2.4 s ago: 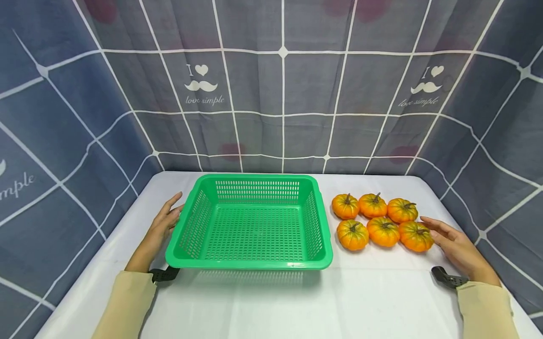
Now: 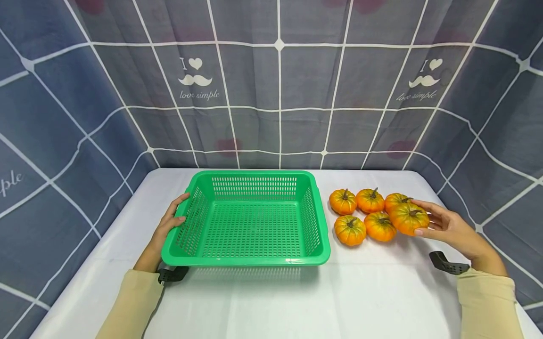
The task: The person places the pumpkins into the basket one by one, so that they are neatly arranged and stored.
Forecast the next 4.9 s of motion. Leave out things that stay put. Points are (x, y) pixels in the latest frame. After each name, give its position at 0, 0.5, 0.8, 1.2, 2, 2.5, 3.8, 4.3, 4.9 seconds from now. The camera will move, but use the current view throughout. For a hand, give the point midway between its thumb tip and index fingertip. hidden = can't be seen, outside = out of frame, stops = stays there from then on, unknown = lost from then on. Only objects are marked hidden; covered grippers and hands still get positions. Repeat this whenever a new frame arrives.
small orange pumpkin: (408, 218) (397, 217) (388, 218) (379, 216) (366, 210) (351, 205) (307, 193) (288, 192) (266, 193)
right hand: (413, 218) (402, 218) (392, 217) (384, 217) (371, 209) (356, 203) (309, 191) (290, 189) (265, 191)

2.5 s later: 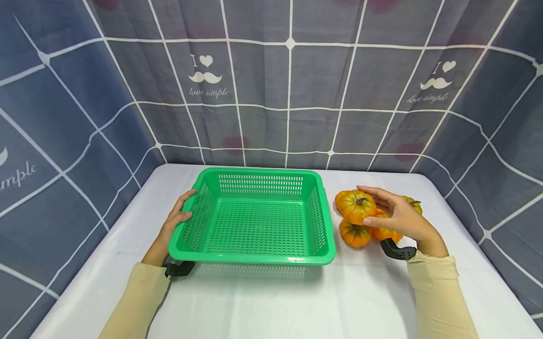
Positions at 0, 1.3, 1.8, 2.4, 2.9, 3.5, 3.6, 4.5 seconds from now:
small orange pumpkin: (357, 206) (312, 193) (294, 191) (271, 191) (256, 191) (241, 194) (240, 195) (228, 202)
right hand: (362, 205) (315, 191) (296, 188) (271, 190) (255, 190) (240, 191) (238, 192) (226, 200)

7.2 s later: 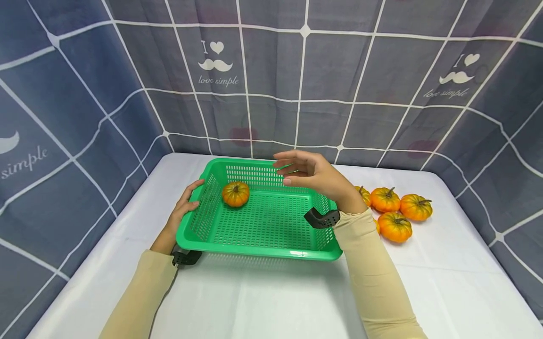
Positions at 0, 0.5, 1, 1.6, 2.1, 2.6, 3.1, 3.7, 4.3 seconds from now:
right hand: (277, 170) (304, 175) (326, 182) (349, 189) (363, 194) (384, 201) (401, 210) (405, 220) (398, 226)

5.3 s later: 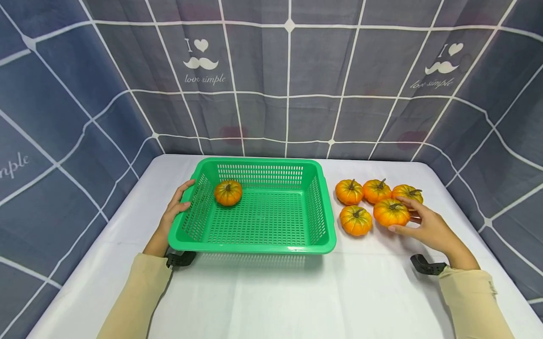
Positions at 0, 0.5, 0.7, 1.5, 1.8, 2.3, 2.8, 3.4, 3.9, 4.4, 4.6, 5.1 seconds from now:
small orange pumpkin: (391, 213) (386, 210) (382, 209) (362, 208) (353, 205) (339, 203) (321, 203) (303, 199) (288, 193) (273, 186) (270, 183) (262, 182)
right hand: (395, 213) (390, 211) (387, 211) (364, 210) (356, 208) (340, 204) (323, 204) (304, 200) (289, 194) (273, 186) (269, 182) (260, 181)

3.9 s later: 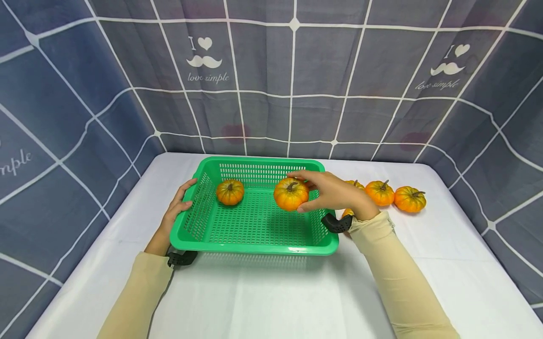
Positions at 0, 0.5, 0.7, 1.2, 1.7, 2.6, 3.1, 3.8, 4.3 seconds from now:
small orange pumpkin: (291, 194) (276, 187) (273, 183) (265, 182) (260, 188) (256, 193) stops
right hand: (291, 194) (275, 186) (271, 182) (262, 181) (256, 188) (253, 192) (259, 188) (265, 180) (276, 179)

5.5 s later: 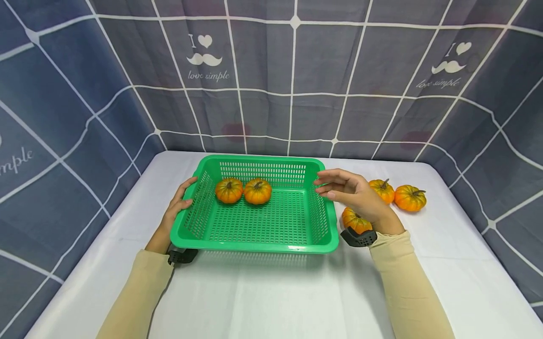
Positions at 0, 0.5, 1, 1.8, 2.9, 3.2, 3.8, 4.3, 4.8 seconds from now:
small orange pumpkin: (357, 220) (357, 220) (357, 220) (357, 220) (359, 220) (361, 219) (360, 216) (360, 210) (353, 208)
right hand: (322, 186) (345, 190) (359, 200) (366, 213) (365, 219) (366, 217) (366, 215) (367, 209) (360, 207)

